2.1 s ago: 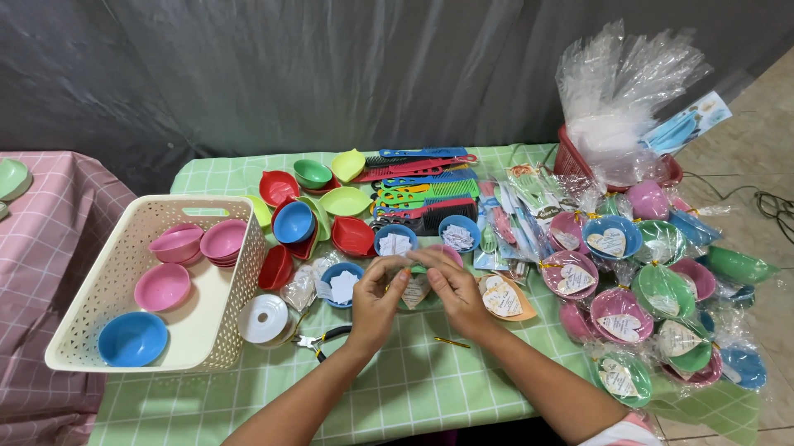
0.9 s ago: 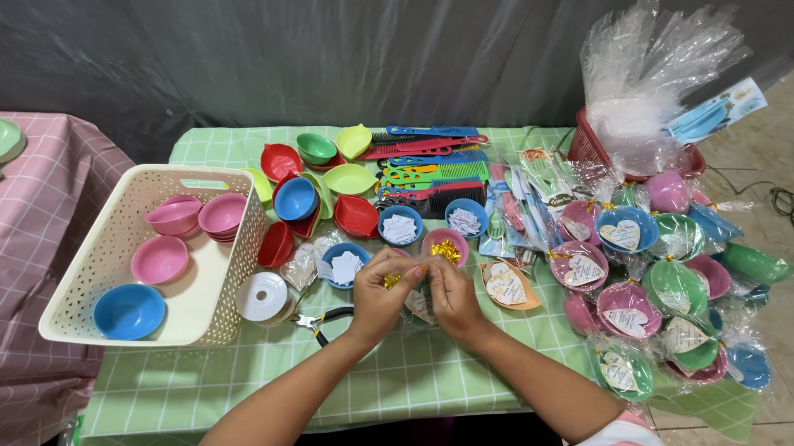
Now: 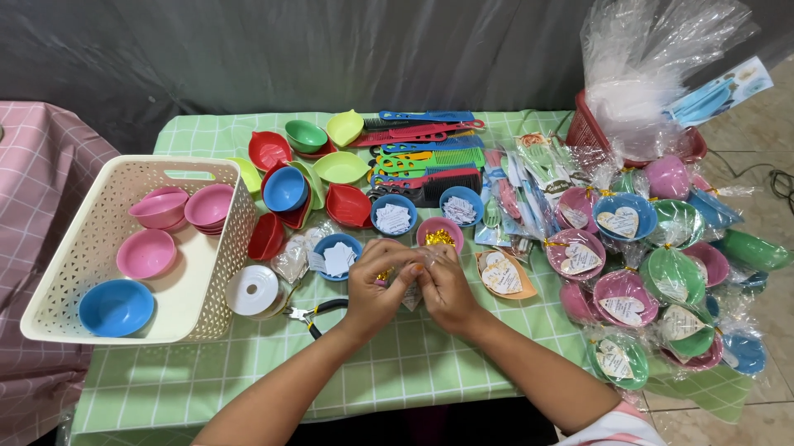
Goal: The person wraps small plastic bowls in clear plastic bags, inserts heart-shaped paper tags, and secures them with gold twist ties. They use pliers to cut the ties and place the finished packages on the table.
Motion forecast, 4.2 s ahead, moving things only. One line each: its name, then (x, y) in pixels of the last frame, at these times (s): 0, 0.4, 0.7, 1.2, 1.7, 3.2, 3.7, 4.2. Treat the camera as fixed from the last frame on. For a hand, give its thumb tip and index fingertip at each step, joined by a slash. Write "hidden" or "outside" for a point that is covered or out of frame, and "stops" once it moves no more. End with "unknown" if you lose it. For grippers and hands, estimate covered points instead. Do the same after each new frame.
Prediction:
left hand: (419, 261)/(424, 252) (419, 270)/(420, 251) (417, 273)/(418, 254) (416, 269)/(419, 252) (421, 273)/(399, 252) (417, 253)/(411, 245) (416, 254)/(413, 244) (416, 253)/(416, 240)
right hand: (416, 265)/(403, 262) (424, 260)/(413, 259) (424, 261)/(411, 259) (423, 261)/(410, 258) (427, 259)/(406, 256) (430, 251)/(413, 243) (429, 253)/(409, 246) (428, 253)/(411, 249)

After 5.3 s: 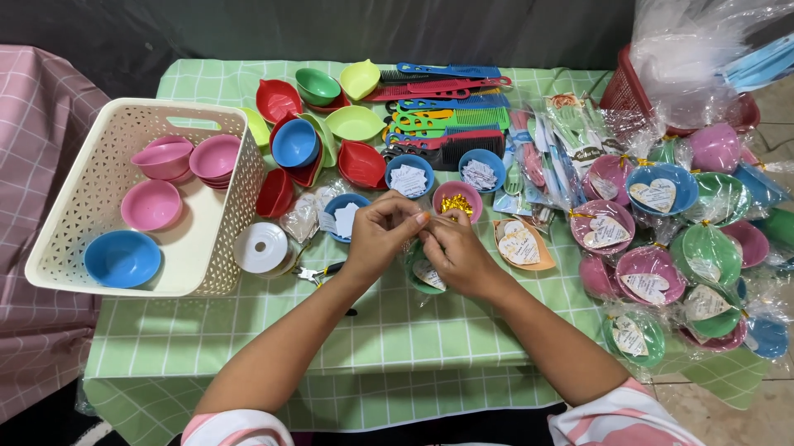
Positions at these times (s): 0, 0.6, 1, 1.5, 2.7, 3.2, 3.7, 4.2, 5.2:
green bowl with heart tag in clear bag: (428, 266) (430, 243) (447, 232) (453, 224) (440, 228) stops
left hand: (426, 216)/(423, 214) (433, 222)/(429, 210) (443, 209)/(443, 192) (446, 192)/(444, 179) (439, 190)/(438, 183) (430, 182)/(426, 164) (434, 190)/(437, 183) (429, 192)/(428, 185) (435, 199)/(438, 185)
right hand: (426, 236)/(419, 242) (448, 214)/(427, 208) (459, 197)/(442, 192) (460, 188)/(460, 208) (438, 201)/(439, 210) (437, 197)/(436, 207) (447, 190)/(434, 193) (438, 198)/(429, 196) (438, 203)/(444, 204)

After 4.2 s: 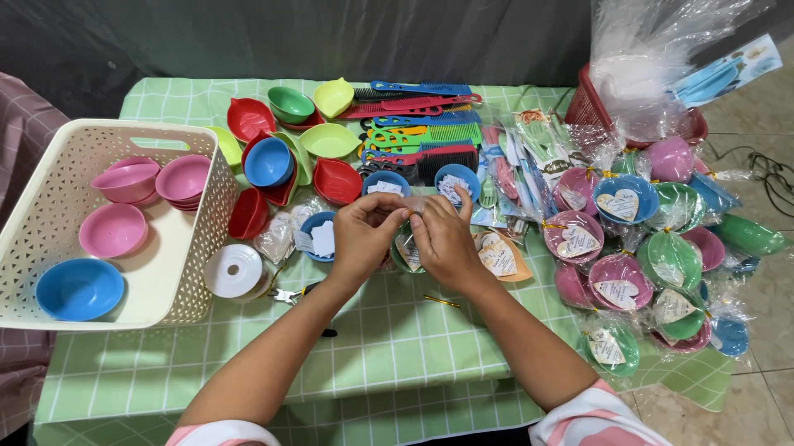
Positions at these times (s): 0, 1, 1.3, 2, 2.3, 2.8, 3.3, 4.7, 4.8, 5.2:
green bowl with heart tag in clear bag: (411, 247) (415, 246) (415, 252) (420, 241) (417, 246) (424, 257) (412, 242) (418, 242) (418, 244) (417, 249)
gold twist tie: (442, 301) (442, 301) (442, 301) (442, 301) (442, 301) (442, 301) (442, 301) (432, 211) (425, 215) (419, 216)
left hand: (406, 210)/(405, 202) (412, 216)/(415, 202) (415, 216)/(411, 195) (416, 211)/(402, 186) (420, 216)/(423, 209) (425, 228)/(430, 215) (409, 213)/(409, 203) (414, 217)/(414, 208) stops
right hand: (415, 215)/(406, 213) (416, 220)/(421, 220) (414, 221)/(415, 228) (423, 207)/(421, 230) (422, 209)/(405, 189) (423, 220)/(398, 197) (441, 219)/(438, 191) (442, 209)/(454, 211) (438, 213)/(448, 214) (424, 216)/(428, 212)

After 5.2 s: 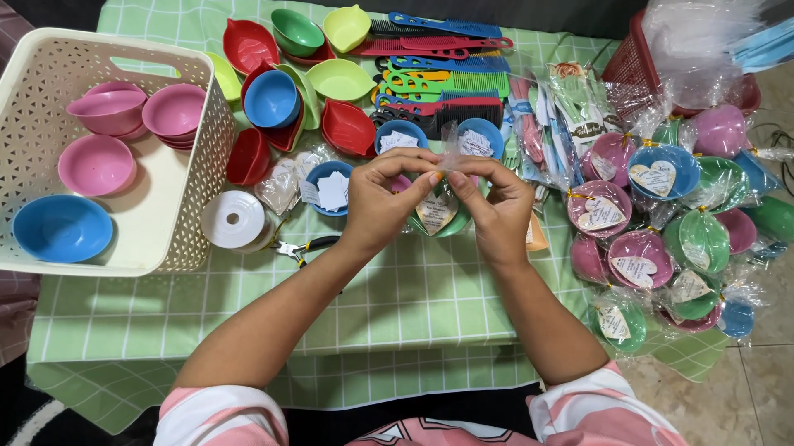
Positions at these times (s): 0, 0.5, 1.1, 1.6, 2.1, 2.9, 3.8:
green bowl with heart tag in clear bag: (438, 209) (438, 214) (433, 216) (425, 220) (428, 212) (427, 209) (435, 227)
left hand: (439, 177)/(438, 169) (437, 176)/(435, 170) (445, 182)/(442, 175) (439, 195)/(439, 183) (442, 184)/(434, 173) (436, 181)/(446, 171) (427, 183)/(429, 185)
right hand: (450, 173)/(454, 169) (456, 176)/(454, 173) (441, 186)/(448, 163) (437, 201)/(438, 184) (439, 185)/(448, 175) (434, 183)/(443, 172) (434, 194)/(442, 189)

